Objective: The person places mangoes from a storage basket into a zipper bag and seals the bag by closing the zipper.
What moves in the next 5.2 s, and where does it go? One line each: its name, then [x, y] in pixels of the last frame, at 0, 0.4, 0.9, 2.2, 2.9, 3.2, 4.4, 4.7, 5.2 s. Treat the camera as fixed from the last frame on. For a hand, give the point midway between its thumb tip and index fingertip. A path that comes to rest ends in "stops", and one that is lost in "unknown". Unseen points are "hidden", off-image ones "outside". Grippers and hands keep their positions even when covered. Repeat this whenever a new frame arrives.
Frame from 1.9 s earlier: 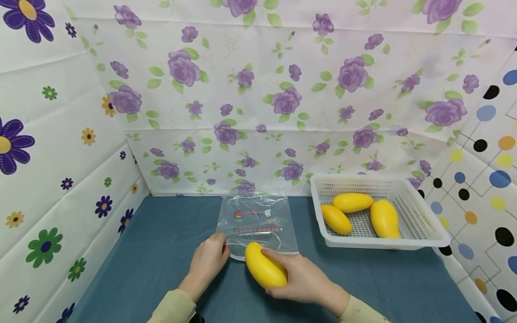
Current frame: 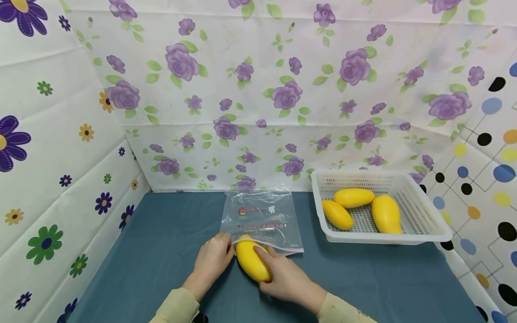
large yellow mango: [253, 260] [250, 253] [247, 249] [240, 221] [235, 213] [235, 212] [236, 207] stops
right hand: [253, 262] [248, 256] [249, 252] [241, 243] [239, 233] [234, 236] [236, 247] [241, 250] [257, 243]

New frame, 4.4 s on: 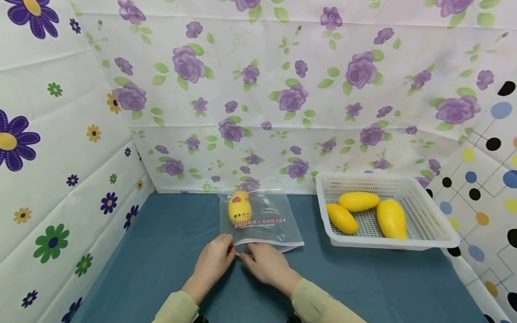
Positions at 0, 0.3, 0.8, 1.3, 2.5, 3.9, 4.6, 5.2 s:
right hand: [240, 249] [245, 252] [260, 245] [279, 237] [320, 213] [339, 210] [344, 212] [346, 214]

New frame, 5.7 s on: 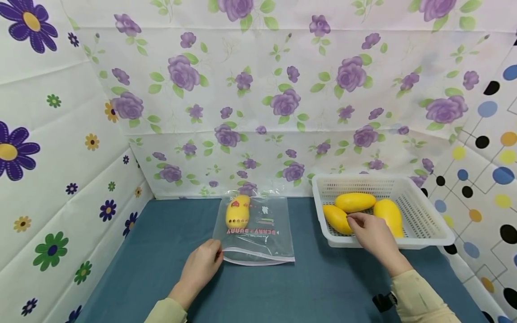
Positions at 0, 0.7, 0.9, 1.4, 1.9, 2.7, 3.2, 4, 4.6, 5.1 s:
right hand: [341, 216] [341, 215] [342, 215] [342, 218] [340, 219] [333, 218] stops

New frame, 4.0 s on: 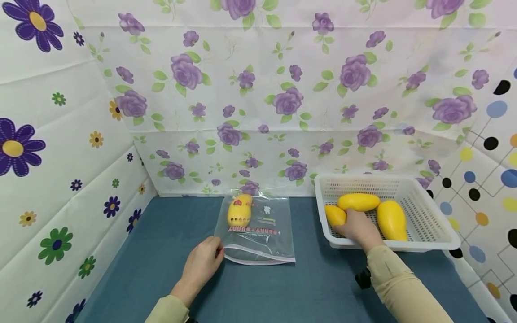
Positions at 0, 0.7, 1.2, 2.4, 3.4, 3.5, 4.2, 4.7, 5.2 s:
small yellow mango: [339, 219] [340, 221] [340, 220] [343, 220] [344, 211] [342, 210] [336, 211] [333, 210] [328, 212]
right hand: [334, 221] [334, 222] [334, 222] [337, 219] [339, 208] [338, 208] [332, 210] [330, 210] [325, 210]

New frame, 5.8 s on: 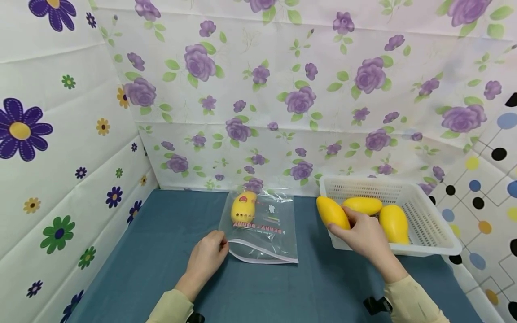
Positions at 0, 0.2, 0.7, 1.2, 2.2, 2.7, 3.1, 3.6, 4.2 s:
small yellow mango: [333, 215] [331, 217] [328, 223] [317, 231] [298, 251] [289, 258] [280, 263] [272, 265] [269, 261]
left hand: [225, 244] [225, 243] [227, 243] [228, 242] [232, 241] stops
right hand: [328, 217] [327, 217] [325, 220] [315, 228] [295, 247] [286, 255] [277, 261] [268, 264] [266, 262]

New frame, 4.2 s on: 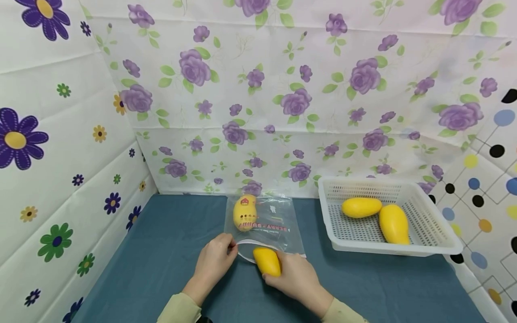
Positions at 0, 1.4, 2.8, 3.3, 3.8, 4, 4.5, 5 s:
small yellow mango: [268, 264] [263, 247] [264, 222] [262, 218] [260, 213] stops
right hand: [265, 265] [254, 256] [260, 229] unknown

